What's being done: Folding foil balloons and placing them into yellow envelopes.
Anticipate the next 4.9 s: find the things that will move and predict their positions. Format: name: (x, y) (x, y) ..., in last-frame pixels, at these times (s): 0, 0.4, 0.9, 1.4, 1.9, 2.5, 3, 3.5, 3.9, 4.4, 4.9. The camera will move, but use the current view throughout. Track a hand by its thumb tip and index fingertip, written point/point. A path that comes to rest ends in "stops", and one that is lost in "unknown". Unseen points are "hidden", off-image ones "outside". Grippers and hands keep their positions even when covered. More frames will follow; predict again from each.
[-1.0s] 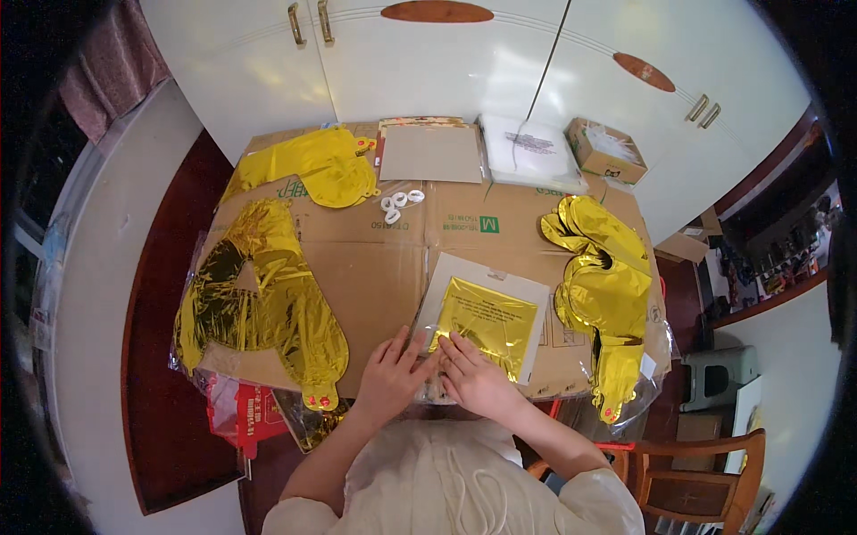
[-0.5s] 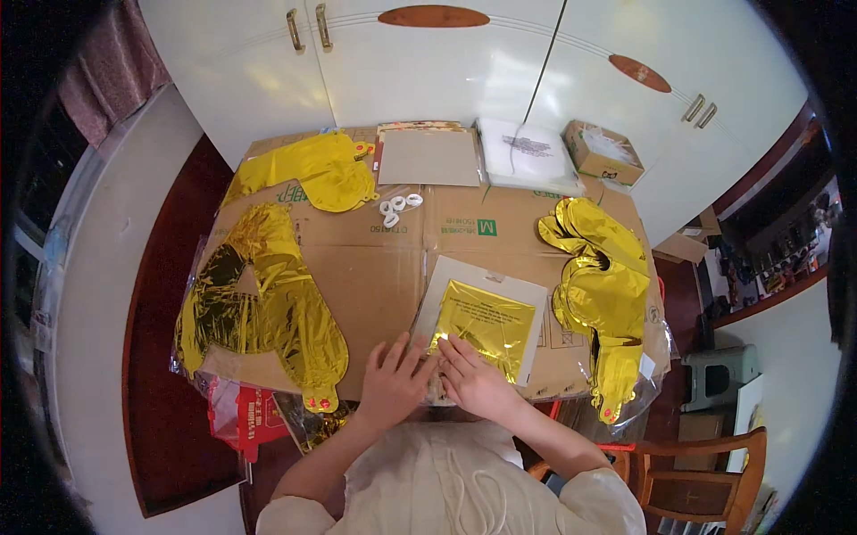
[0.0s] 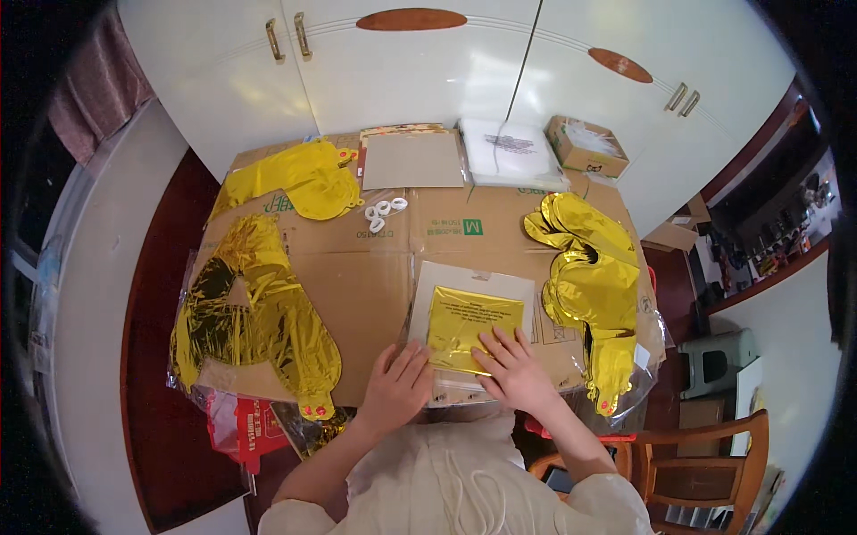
left hand: (426, 379)/(427, 363) (430, 369)/(434, 354) (408, 369)/(409, 352) (415, 379)/(415, 359) (491, 398)/(499, 388) (510, 396)/(523, 382) (514, 397)/(521, 383) (482, 407)/(486, 403) (252, 360)/(242, 362) (342, 356)/(342, 341) (424, 402)/(433, 382)
right hand: (481, 376)/(476, 352) (480, 378)/(474, 353) (481, 377)/(472, 351) (482, 377)/(473, 351) (512, 361)/(509, 340) (509, 365)/(504, 341) (508, 366)/(504, 343) (507, 367)/(503, 344) (511, 365)/(506, 343) (481, 375)/(474, 364) (479, 375)/(468, 363)

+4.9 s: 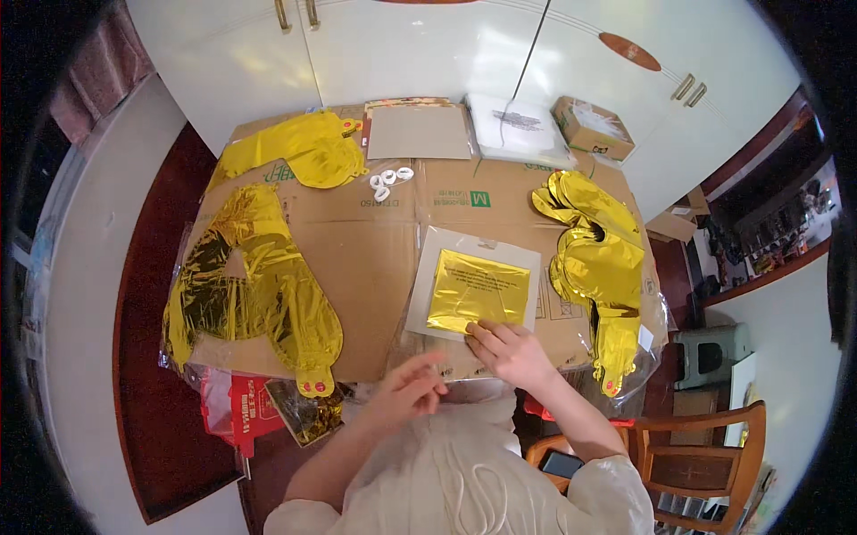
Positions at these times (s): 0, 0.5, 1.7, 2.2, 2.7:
left hand: (428, 378)/(438, 357) (450, 358)/(457, 342) (453, 343)/(458, 339) stops

